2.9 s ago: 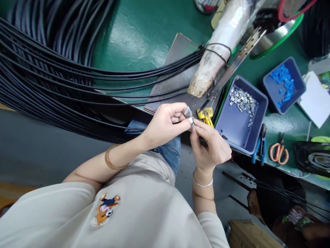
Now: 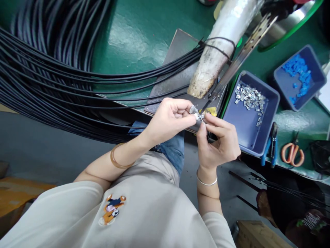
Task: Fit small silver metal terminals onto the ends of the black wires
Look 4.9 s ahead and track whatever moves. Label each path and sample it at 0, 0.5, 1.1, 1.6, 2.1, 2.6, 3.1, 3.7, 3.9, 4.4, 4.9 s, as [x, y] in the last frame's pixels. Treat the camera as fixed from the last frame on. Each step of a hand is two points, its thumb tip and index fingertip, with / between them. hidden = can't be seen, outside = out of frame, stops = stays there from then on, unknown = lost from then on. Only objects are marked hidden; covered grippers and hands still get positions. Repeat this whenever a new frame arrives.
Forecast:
black cable: [183, 115] [183, 115] [182, 117] [179, 122] [178, 124] [177, 130] [176, 130] [176, 126] [177, 125] [179, 130] [180, 130]
small silver metal terminal: [202, 116] [202, 117] [201, 118] [201, 120] [202, 125] [201, 131] [201, 132] [200, 124] [199, 122] [199, 128] [197, 128]
thin silver solder wire: [202, 121] [203, 122] [203, 123] [203, 125] [211, 128] hidden hidden hidden hidden hidden hidden
left hand: [197, 118]/[191, 124] [198, 118]/[193, 124] [196, 120]/[193, 124] [196, 123]/[195, 125] [196, 127]/[190, 132] [193, 134]/[186, 142] [193, 136]/[191, 137] [191, 128]/[189, 131] [190, 126]/[188, 130] [193, 131]/[193, 135] [190, 130]/[190, 134]
right hand: [201, 125]/[202, 127] [202, 127]/[203, 130] [202, 126]/[204, 129] [203, 130]/[207, 133] [213, 129]/[221, 130] [207, 132]/[208, 132] [206, 134]/[200, 128] [197, 136]/[197, 126] [196, 137]/[195, 127] [205, 133]/[201, 124] [202, 135]/[199, 125]

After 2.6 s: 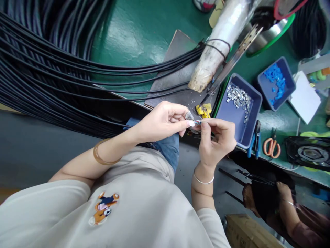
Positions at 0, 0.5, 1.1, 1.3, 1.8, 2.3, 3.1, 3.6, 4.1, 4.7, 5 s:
black cable: [178, 121] [177, 122] [177, 118] [177, 118] [179, 122] [180, 122] [179, 123] [175, 121] [178, 112] [183, 106] [183, 105]
small silver metal terminal: [200, 122] [200, 123] [199, 116] [198, 115] [197, 120] [195, 120] [195, 121] [198, 123] [198, 114] [200, 108] [201, 107]
left hand: [193, 125]/[186, 132] [193, 126]/[190, 128] [190, 120]/[188, 123] [189, 118]/[188, 122] [192, 122]/[192, 126] [189, 122]/[189, 126] [189, 123]/[188, 128] [191, 124]/[189, 126] [192, 115]/[188, 118] [196, 110]/[192, 114] [196, 109]/[192, 112]
right hand: [204, 124]/[206, 123] [204, 125]/[199, 120] [195, 128]/[196, 118] [194, 129]/[194, 119] [203, 124]/[199, 116] [200, 127]/[198, 117] [195, 124]/[197, 123] [203, 121]/[201, 121] [206, 124]/[211, 121] [200, 119]/[202, 120] [200, 119]/[202, 119]

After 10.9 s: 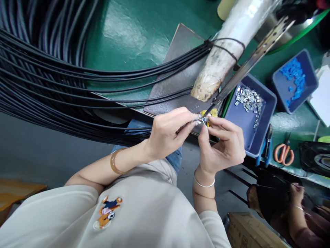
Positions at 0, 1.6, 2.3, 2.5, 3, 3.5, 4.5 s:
black cable: [185, 125] [172, 77] [167, 139] [167, 144] [181, 136] [184, 139] [174, 134]
thin silver solder wire: [204, 123] [266, 142] [257, 136] [255, 135] [250, 131] [227, 116] hidden
small silver metal terminal: hidden hidden hidden hidden [259, 143] [202, 137] [223, 149]
left hand: [196, 122]/[200, 123] [179, 65]/[168, 71] [184, 149]/[176, 139] [184, 151]/[183, 144] [203, 146]/[194, 142] [207, 147]/[193, 142] [191, 137]/[185, 138]
right hand: [202, 127]/[205, 129] [238, 172]/[242, 166] [243, 111]/[247, 112] [239, 117]/[243, 118] [269, 146]/[255, 142] [204, 139]/[201, 139] [231, 150]/[220, 149]

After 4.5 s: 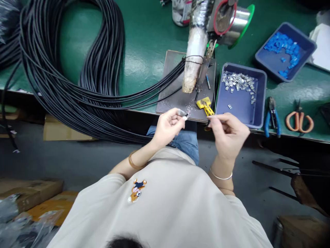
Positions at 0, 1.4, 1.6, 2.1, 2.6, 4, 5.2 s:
black cable: [177, 119] [183, 119] [183, 120] [184, 120] [196, 133] [183, 118] [183, 118]
small silver metal terminal: [209, 118] [197, 118] [198, 119] [198, 119] [205, 133] [198, 116] [198, 116]
left hand: [188, 118]/[186, 120] [197, 121]/[192, 122] [195, 121]/[193, 121] [196, 120]/[192, 120] [201, 134]/[204, 137] [197, 119]/[191, 120] [197, 118]/[190, 120]
right hand: [213, 116]/[208, 119] [199, 122]/[196, 118] [201, 122]/[198, 120] [200, 120]/[200, 123] [226, 114]/[228, 114] [199, 117]/[201, 112] [200, 117]/[202, 114]

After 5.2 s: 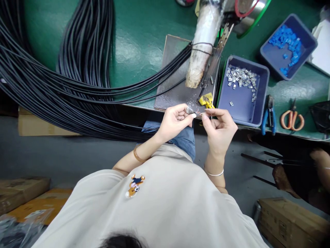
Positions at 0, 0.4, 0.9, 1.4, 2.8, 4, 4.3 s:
black cable: [185, 116] [185, 116] [185, 117] [185, 119] [189, 123] [185, 118] [186, 118]
left hand: [201, 116]/[192, 118] [199, 118]/[192, 119] [197, 117]/[192, 119] [195, 117]/[191, 121] [195, 120]/[199, 119] [201, 121]/[195, 119] [201, 124]/[195, 120]
right hand: [204, 115]/[205, 112] [202, 115]/[203, 112] [202, 115]/[204, 112] [203, 115]/[205, 110] [200, 116]/[201, 116] [206, 114]/[205, 116] [201, 116]/[200, 120]

